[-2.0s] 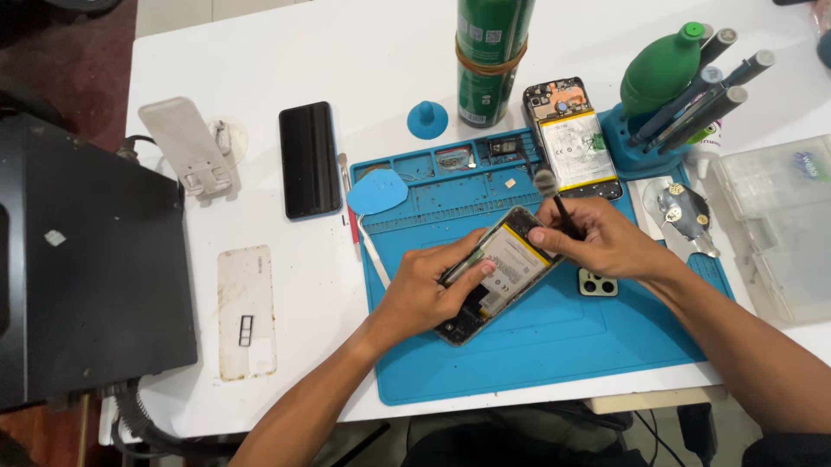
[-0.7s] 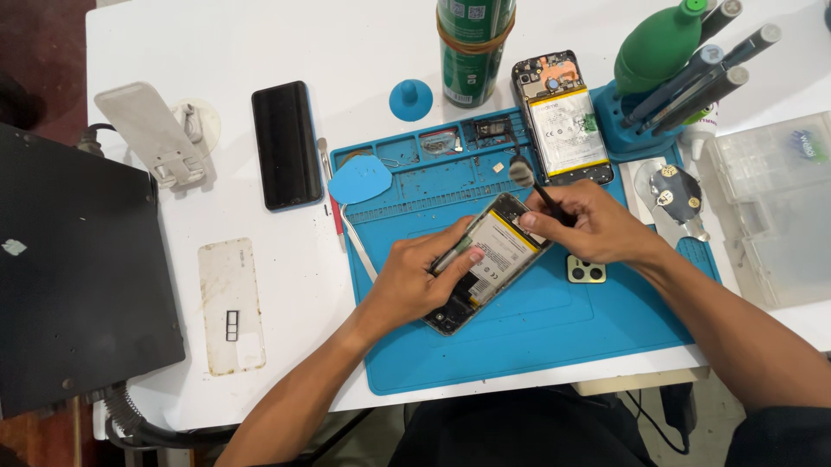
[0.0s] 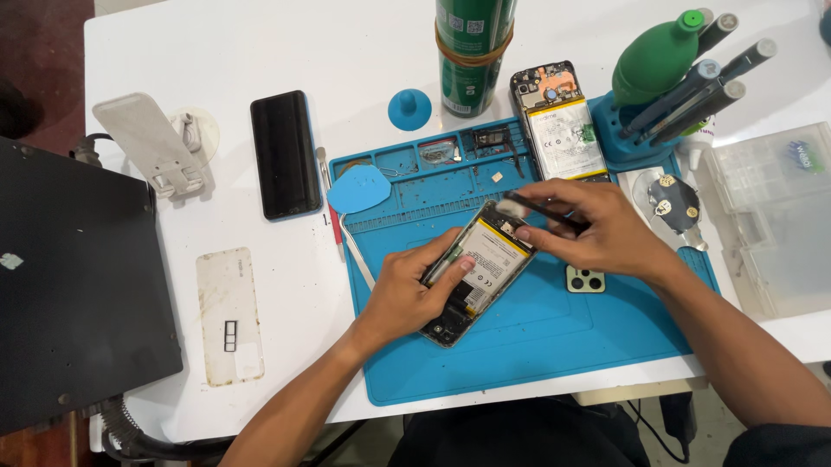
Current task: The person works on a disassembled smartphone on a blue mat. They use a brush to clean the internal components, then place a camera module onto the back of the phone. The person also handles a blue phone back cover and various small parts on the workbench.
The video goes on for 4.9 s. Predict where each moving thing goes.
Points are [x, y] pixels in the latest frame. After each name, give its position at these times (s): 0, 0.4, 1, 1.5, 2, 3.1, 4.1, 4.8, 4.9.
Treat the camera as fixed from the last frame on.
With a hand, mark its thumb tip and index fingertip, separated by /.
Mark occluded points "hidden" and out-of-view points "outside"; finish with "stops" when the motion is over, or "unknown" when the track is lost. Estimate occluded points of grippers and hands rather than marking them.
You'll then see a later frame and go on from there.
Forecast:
black-handled cleaning brush: [556, 217] [523, 232] [542, 205] [596, 175] [685, 273] stops
right hand: [529, 237]/[522, 203] [524, 238]/[531, 220] [533, 215]/[533, 216] [585, 187]/[583, 182] [655, 248]/[655, 210] [525, 221]/[520, 212] [530, 224]/[509, 218] [528, 221]/[508, 222] [522, 232]/[506, 221]

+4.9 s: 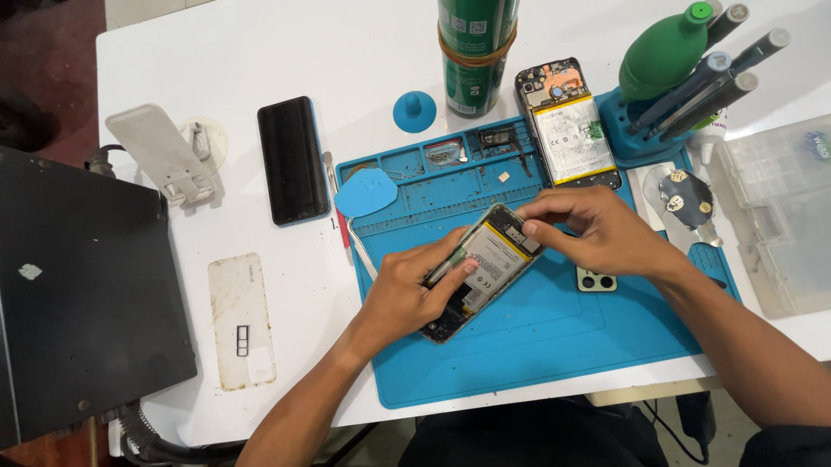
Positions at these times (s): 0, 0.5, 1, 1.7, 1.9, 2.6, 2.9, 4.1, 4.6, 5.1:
opened smartphone with exposed battery and pale frame: [483, 271] [484, 271] [483, 272] [484, 270] [485, 273] [488, 275] [487, 275] [490, 272] [503, 275] [500, 275]
left hand: [473, 270]/[471, 226] [473, 270]/[471, 228] [476, 272]/[471, 229] [474, 269]/[470, 228] [477, 272]/[473, 229] [479, 273]/[474, 229] [478, 272]/[476, 231] [480, 271]/[474, 228] [494, 277]/[489, 231] [493, 277]/[488, 231]
right hand: [527, 231]/[511, 221] [516, 212]/[520, 224] [516, 223]/[506, 217] [516, 221]/[505, 216] [513, 216]/[507, 223] [518, 220]/[509, 221] [533, 225]/[508, 215] [516, 220]/[492, 217] [535, 207]/[508, 222] [515, 220]/[514, 235]

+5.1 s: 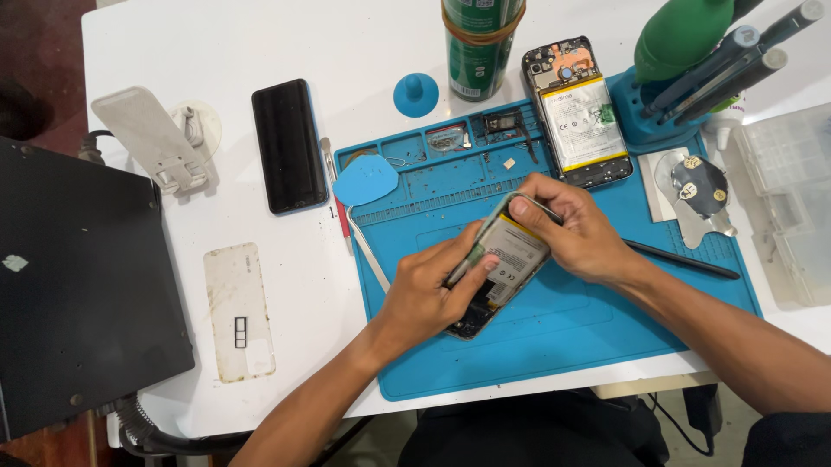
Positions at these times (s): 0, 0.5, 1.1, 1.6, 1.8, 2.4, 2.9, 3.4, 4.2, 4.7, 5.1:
right hand: [517, 209]/[516, 224] [524, 210]/[508, 222] [527, 212]/[509, 223] [519, 234]/[514, 230] [527, 217]/[509, 225] [518, 235]/[514, 186] [535, 212]/[533, 188] [528, 208]/[540, 197] [524, 225]/[526, 201] [530, 213]/[528, 192] [518, 211]/[526, 193]

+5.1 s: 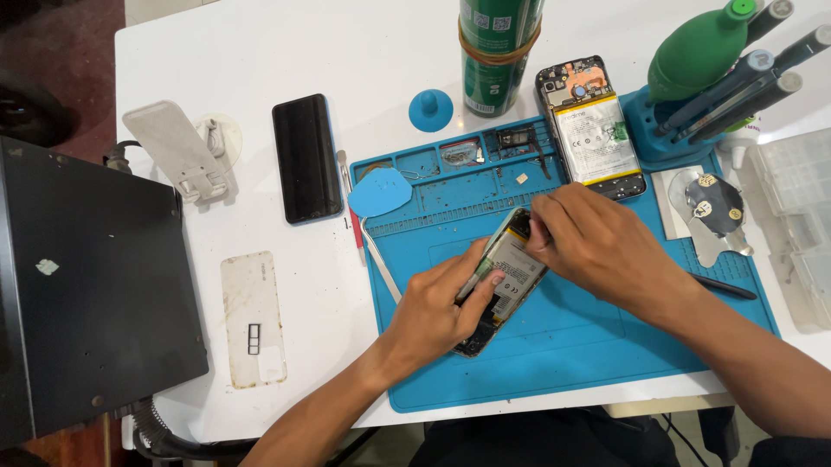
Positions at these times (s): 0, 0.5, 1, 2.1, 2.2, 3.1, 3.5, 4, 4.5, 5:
opened smartphone with exposed battery and pale frame: [504, 282] [507, 280] [514, 287] [510, 298] [511, 298] [515, 303] [520, 267] [449, 243] [452, 252] [457, 260]
left hand: [500, 282]/[494, 236] [504, 279]/[498, 233] [504, 286]/[502, 241] [492, 291]/[507, 253] [494, 294]/[506, 254] [507, 314]/[510, 259] [441, 284]/[478, 232] [476, 280]/[470, 250] [434, 276]/[426, 219] [431, 258]/[446, 226]
right hand: [536, 226]/[544, 208] [559, 214]/[562, 205] [539, 232]/[522, 215] [536, 244]/[526, 244] [529, 244]/[529, 245] [539, 247]/[519, 229] [589, 191]/[560, 206] [523, 261]/[513, 237] [511, 285]/[508, 277] [506, 307]/[510, 300]

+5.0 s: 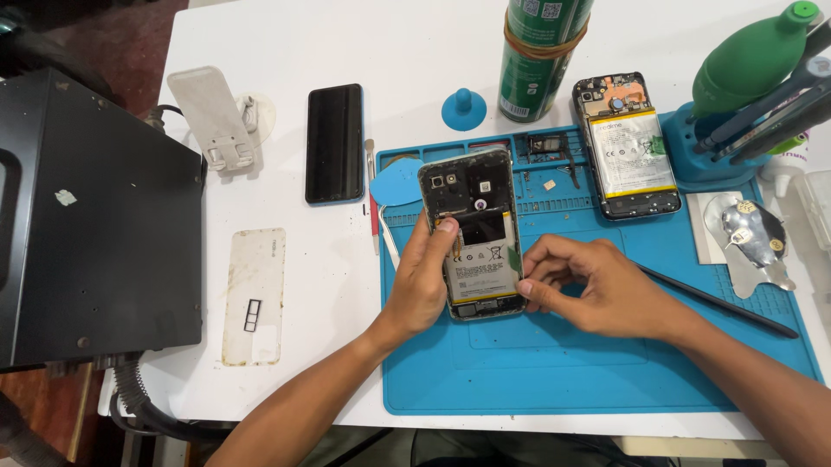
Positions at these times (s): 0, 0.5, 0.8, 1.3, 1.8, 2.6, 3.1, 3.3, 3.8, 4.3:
opened smartphone with exposed battery and pale frame: [475, 233] [473, 238] [477, 244] [482, 254] [495, 250] [495, 253] [490, 247] [493, 247] [497, 243] [510, 235]
left hand: [449, 225]/[468, 198] [444, 228]/[471, 226] [448, 229]/[474, 234] [454, 237]/[477, 237] [469, 239]/[493, 213] [467, 239]/[490, 223] [459, 219]/[492, 214] [467, 230]/[489, 212] [474, 232]/[482, 206] [509, 292]/[466, 183]
right hand: [522, 291]/[528, 285] [520, 302]/[525, 290] [517, 311]/[526, 297] [517, 323]/[522, 304] [523, 323]/[530, 305] [521, 323]/[526, 306] [530, 272]/[534, 298] [529, 273]/[531, 297] [528, 266]/[525, 271] [540, 251]/[530, 240]

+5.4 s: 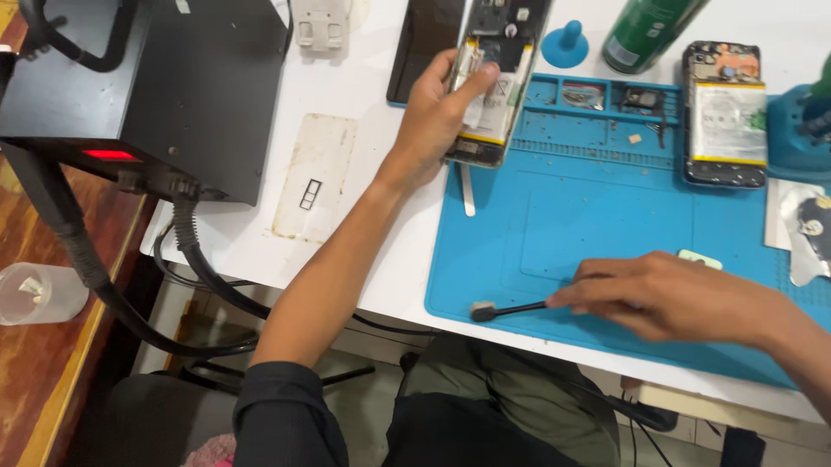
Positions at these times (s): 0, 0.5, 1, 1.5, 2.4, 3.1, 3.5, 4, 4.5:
opened smartphone with exposed battery and pale frame: [496, 75] [469, 69] [464, 71] [445, 74] [441, 66] [447, 69] [449, 71] [455, 78] [463, 83]
black-handled cleaning brush: [552, 304] [516, 276] [526, 246] [558, 199] [571, 125] [549, 192] [586, 137] [601, 134] [612, 163]
left hand: [493, 69]/[494, 55] [464, 65]/[466, 55] [458, 63]/[460, 57] [441, 62]/[444, 62] [439, 55]/[443, 55] [445, 62]/[446, 58] [448, 64]/[449, 59] [453, 70]/[455, 67] [462, 76]/[461, 72]
right hand: [594, 306]/[541, 290] [552, 286]/[521, 275] [554, 260]/[527, 241] [569, 222]/[560, 206] [581, 156]/[570, 131] [576, 215]/[550, 194] [606, 173]/[587, 152] [624, 171]/[613, 152] [636, 180]/[625, 166]

